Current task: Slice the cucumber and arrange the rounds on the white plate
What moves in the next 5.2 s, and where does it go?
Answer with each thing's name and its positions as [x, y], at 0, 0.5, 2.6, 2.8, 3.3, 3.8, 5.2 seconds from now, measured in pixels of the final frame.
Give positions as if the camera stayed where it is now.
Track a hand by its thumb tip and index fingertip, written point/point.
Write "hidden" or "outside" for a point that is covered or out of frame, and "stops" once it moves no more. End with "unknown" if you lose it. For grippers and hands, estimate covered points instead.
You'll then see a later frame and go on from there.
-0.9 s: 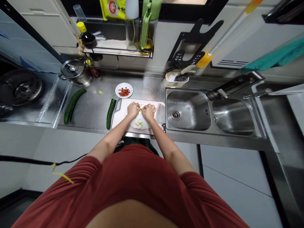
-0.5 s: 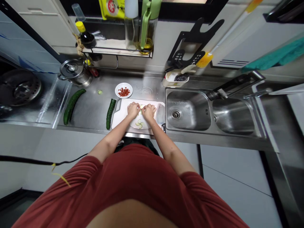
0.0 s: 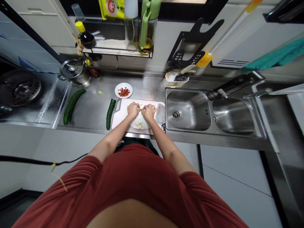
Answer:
small red chili piece: hidden hidden hidden hidden hidden [120, 93] [148, 102]
right hand: [143, 109]/[143, 110] [144, 109]/[144, 110] [146, 123]/[146, 124] [147, 123]/[147, 124] [148, 123]/[148, 124] [148, 122]/[148, 123] [149, 103]/[148, 104]

